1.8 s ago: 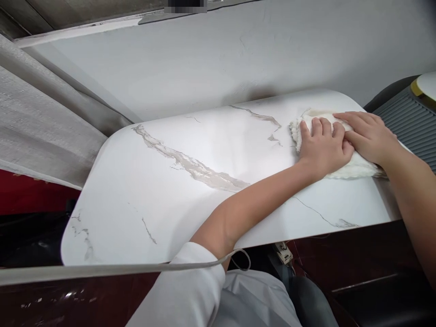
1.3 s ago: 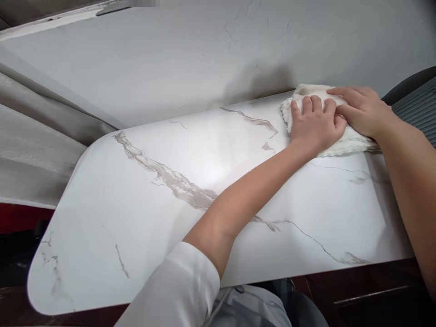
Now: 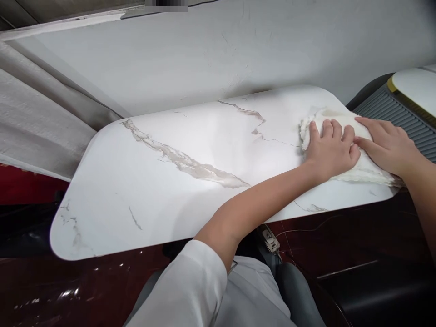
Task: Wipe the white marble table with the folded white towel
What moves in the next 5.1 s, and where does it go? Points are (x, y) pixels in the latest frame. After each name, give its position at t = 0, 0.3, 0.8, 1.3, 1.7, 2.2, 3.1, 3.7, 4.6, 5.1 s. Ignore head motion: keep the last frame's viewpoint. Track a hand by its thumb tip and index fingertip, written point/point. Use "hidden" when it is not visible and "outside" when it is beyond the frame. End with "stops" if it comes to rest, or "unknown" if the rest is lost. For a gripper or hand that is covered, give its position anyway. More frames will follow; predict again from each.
folded white towel: (351, 150) (368, 170) (368, 182) (346, 153) (319, 120) (293, 106) (297, 150) (283, 189) (258, 118) (252, 110)
left hand: (351, 144)/(353, 134) (367, 165)/(363, 145) (372, 179)/(363, 161) (354, 143)/(344, 133) (319, 112)/(320, 103) (296, 93)/(294, 89) (297, 142)/(289, 130) (280, 185)/(274, 167) (252, 104)/(255, 101) (245, 96)/(249, 93)
right hand: (353, 137)/(351, 121) (372, 155)/(370, 137) (377, 169)/(367, 150) (354, 134)/(345, 124) (324, 104)/(321, 97) (295, 90)/(296, 83) (298, 135)/(296, 122) (281, 174)/(284, 155) (259, 102)/(260, 96) (251, 94)/(253, 88)

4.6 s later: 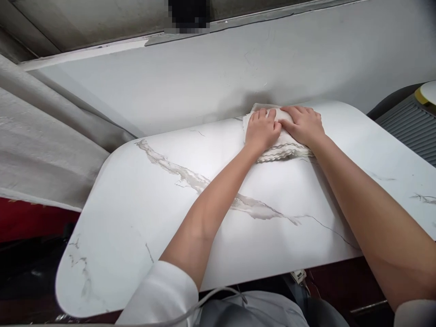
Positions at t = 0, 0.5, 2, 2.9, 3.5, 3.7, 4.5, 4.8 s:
folded white towel: (279, 134) (270, 127) (244, 240) (224, 142) (217, 134) (212, 139) (187, 222) (161, 247)
left hand: (274, 122)/(276, 118) (265, 114)/(268, 110) (235, 229)/(234, 214) (215, 131)/(219, 127) (209, 121)/(212, 118) (204, 126)/(207, 123) (174, 213)/(180, 198) (143, 237)/(152, 218)
right hand: (280, 120)/(280, 112) (270, 111)/(270, 104) (241, 219)/(244, 189) (228, 124)/(227, 121) (219, 118)/(224, 117) (213, 125)/(218, 119) (181, 215)/(185, 185) (147, 248)/(146, 218)

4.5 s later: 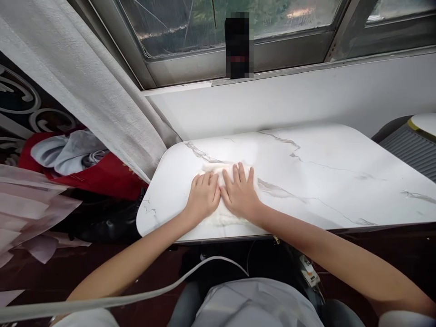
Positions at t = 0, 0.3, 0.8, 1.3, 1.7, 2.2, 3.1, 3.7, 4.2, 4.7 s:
folded white towel: (222, 194) (206, 207) (212, 166) (209, 149) (202, 146) (188, 155) (163, 215) (174, 172) (180, 156) (181, 154)
left hand: (215, 186)/(218, 178) (195, 197)/(199, 188) (205, 158)/(209, 154) (200, 138)/(205, 137) (193, 135)/(197, 136) (179, 147)/(184, 145) (149, 207)/(154, 198) (166, 163)/(169, 159) (173, 148)/(177, 145) (173, 147)/(177, 143)
right hand: (221, 186)/(222, 170) (201, 201)/(197, 186) (207, 161)/(208, 152) (208, 138)/(211, 136) (199, 137)/(203, 135) (184, 150)/(190, 142) (151, 217)/(159, 196) (168, 167)/(173, 159) (176, 149)/(179, 145) (177, 149)/(181, 143)

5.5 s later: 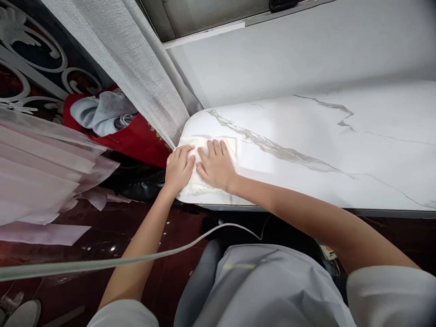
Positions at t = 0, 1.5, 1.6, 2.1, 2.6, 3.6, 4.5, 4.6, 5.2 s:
folded white towel: (204, 166) (226, 115) (228, 115) (234, 119) (239, 149) (270, 140) (274, 108) (275, 107) (286, 121)
left hand: (191, 157)/(195, 150) (221, 105)/(223, 102) (222, 104)/(224, 102) (228, 109)/(231, 104) (231, 140)/(232, 129) (265, 130)/(267, 120) (268, 97)/(270, 93) (269, 97)/(272, 93) (282, 113)/(283, 105)
right hand: (197, 164)/(199, 149) (223, 108)/(224, 103) (225, 107)/(226, 102) (232, 114)/(234, 107) (236, 145)/(236, 133) (268, 134)/(264, 121) (280, 94)/(273, 92) (281, 92)/(274, 92) (291, 110)/(285, 104)

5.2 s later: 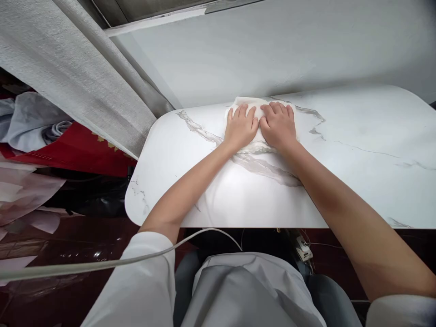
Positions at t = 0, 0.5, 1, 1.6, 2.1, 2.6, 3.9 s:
folded white towel: (260, 126) (271, 188) (296, 199) (288, 130) (284, 111) (287, 107) (343, 214)
left hand: (254, 118)/(256, 109) (269, 186)/(265, 163) (300, 201)/(298, 174) (286, 127)/(291, 114) (280, 98)/(284, 92) (284, 96)/(285, 90) (350, 216)/(340, 190)
right hand: (263, 115)/(258, 107) (274, 180)/(266, 158) (301, 193)/(291, 166) (293, 123)/(284, 111) (286, 93)/(281, 92) (291, 92)/(285, 90) (354, 208)/(335, 179)

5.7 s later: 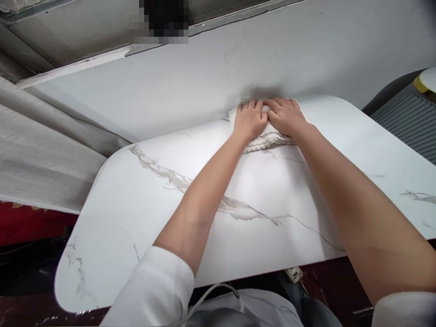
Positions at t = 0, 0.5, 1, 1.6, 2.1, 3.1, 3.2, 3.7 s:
folded white towel: (265, 125) (292, 146) (346, 220) (363, 209) (302, 150) (287, 122) (291, 120) (321, 138)
left hand: (262, 110)/(264, 107) (289, 134)/(285, 122) (358, 215)/(339, 181) (374, 200)/(361, 173) (303, 137)/(302, 124) (289, 105)/(288, 100) (294, 104)/(291, 99) (326, 126)/(315, 115)
right hand: (270, 109)/(262, 104) (296, 131)/(285, 122) (355, 207)/(332, 179) (369, 191)/(346, 168) (308, 134)/(297, 125) (292, 99)/(285, 97) (298, 99)/(289, 96) (328, 121)/(322, 109)

